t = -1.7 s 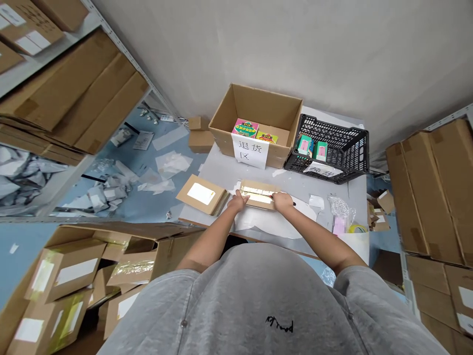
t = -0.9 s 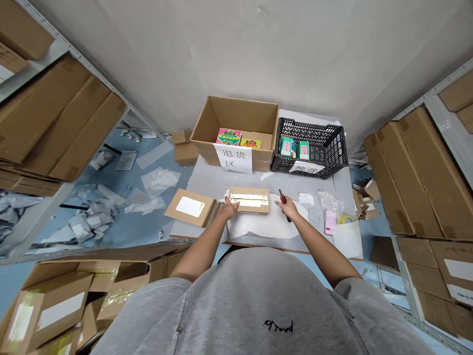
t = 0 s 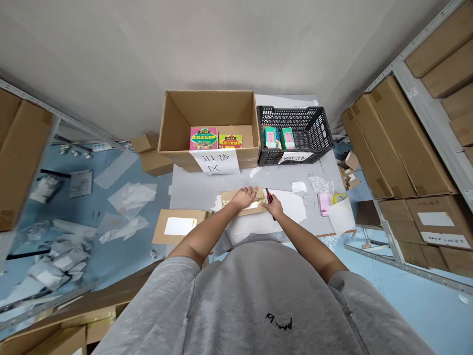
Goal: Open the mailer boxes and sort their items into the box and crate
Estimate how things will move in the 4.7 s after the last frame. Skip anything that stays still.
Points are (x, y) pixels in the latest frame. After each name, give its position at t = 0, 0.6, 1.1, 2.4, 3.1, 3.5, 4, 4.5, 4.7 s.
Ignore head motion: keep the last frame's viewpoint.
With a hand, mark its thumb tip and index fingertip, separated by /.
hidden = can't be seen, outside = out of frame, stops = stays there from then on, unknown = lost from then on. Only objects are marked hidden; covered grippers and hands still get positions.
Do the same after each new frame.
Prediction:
red and black utility knife: (271, 203) (269, 210) (264, 212) (272, 195) (271, 194) (275, 212) stops
left hand: (259, 198)/(257, 187) (260, 198)/(259, 186) (262, 197)/(258, 186) (262, 204)/(261, 192) (267, 203)/(261, 197) (265, 201)/(261, 199) stops
right hand: (261, 203)/(267, 200) (269, 201)/(266, 206) (264, 201)/(262, 205) (263, 195)/(269, 194) (262, 191)/(269, 192) (270, 206)/(271, 203) stops

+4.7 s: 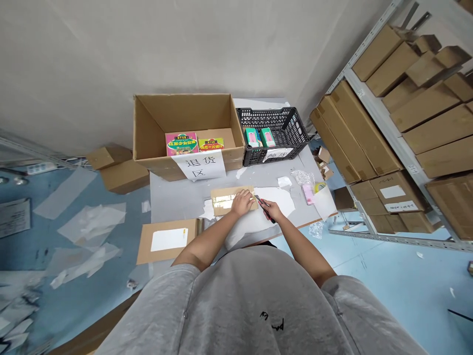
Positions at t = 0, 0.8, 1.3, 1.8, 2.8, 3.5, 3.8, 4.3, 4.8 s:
red and black utility knife: (265, 209) (264, 209) (263, 207) (265, 210) (261, 211) (267, 209) (262, 206) (252, 196) (254, 191)
left hand: (255, 199)/(253, 200) (254, 199)/(252, 199) (255, 199)/(251, 194) (253, 200)/(251, 201) (251, 200)/(251, 201) (248, 208)/(246, 190) (243, 206)/(237, 183) (236, 198)/(227, 181) (227, 192)/(213, 184)
right hand: (260, 203)/(259, 201) (258, 203)/(258, 200) (258, 201)/(258, 198) (259, 203)/(258, 200) (256, 204)/(256, 202) (262, 203)/(263, 203) (256, 202)/(260, 204) (244, 204)/(250, 197) (249, 197)/(253, 192)

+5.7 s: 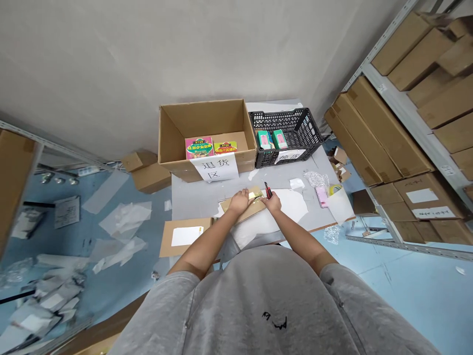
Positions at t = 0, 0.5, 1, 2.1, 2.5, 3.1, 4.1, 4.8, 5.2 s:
red and black utility knife: (268, 192) (270, 204) (265, 207) (276, 191) (271, 193) (271, 193) (275, 207) (283, 204) (275, 196)
left hand: (252, 199)/(248, 190) (258, 197)/(258, 186) (258, 195)/(257, 185) (261, 199)/(260, 187) (266, 206)/(263, 195) (266, 210)/(261, 199) (264, 205)/(263, 200) (253, 203)/(250, 190) (250, 203)/(246, 190)
right hand: (260, 199)/(267, 197) (268, 198)/(268, 200) (265, 200)/(263, 201) (267, 194)/(273, 194) (261, 194)/(269, 193) (260, 195)/(268, 193) (272, 204)/(270, 198) (283, 208)/(283, 199) (274, 200)/(274, 190)

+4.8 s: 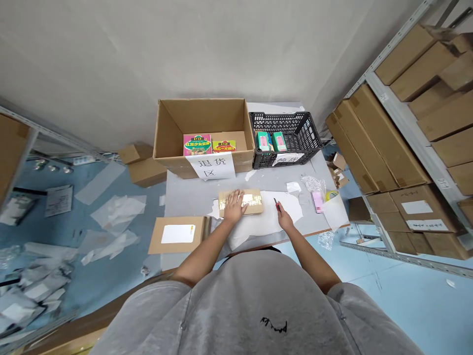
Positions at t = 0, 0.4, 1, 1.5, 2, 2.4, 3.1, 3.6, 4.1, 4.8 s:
red and black utility knife: (278, 207) (270, 199) (273, 203) stops
left hand: (247, 204)/(245, 192) (245, 204)/(241, 191) (237, 217)/(233, 204) (233, 210)/(231, 213) (231, 212)/(230, 195) (237, 205)/(226, 188) (215, 203)/(207, 193) (224, 203)/(220, 193) (226, 206)/(229, 189) (230, 194)/(231, 193)
right hand: (278, 211)/(279, 202) (269, 202)/(270, 192) (251, 214)/(251, 202) (260, 211)/(253, 211) (254, 218)/(254, 203) (249, 207)/(256, 194) (254, 203)/(257, 188) (270, 195)/(269, 183) (263, 207)/(261, 188) (256, 216)/(254, 193)

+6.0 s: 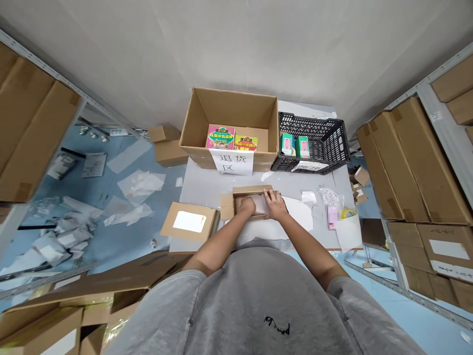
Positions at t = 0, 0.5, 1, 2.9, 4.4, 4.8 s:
right hand: (265, 219)/(264, 189) (269, 200)/(265, 188) (267, 201)/(265, 188) (253, 194)/(255, 181) (253, 202)/(248, 191) (257, 201)/(257, 188)

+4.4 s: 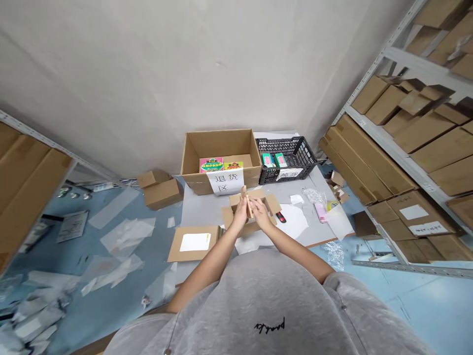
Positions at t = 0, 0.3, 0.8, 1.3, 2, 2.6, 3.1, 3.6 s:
small yellow-orange illustrated pack: (246, 202) (248, 200) (247, 197) (248, 196) (243, 198) (212, 170) stops
right hand: (250, 202)/(244, 196) (253, 202)/(251, 192) (257, 198)/(254, 188) (255, 200)/(254, 186) (252, 200)/(248, 189) (222, 174)/(221, 163) (217, 170)/(215, 165) (210, 163)/(211, 161)

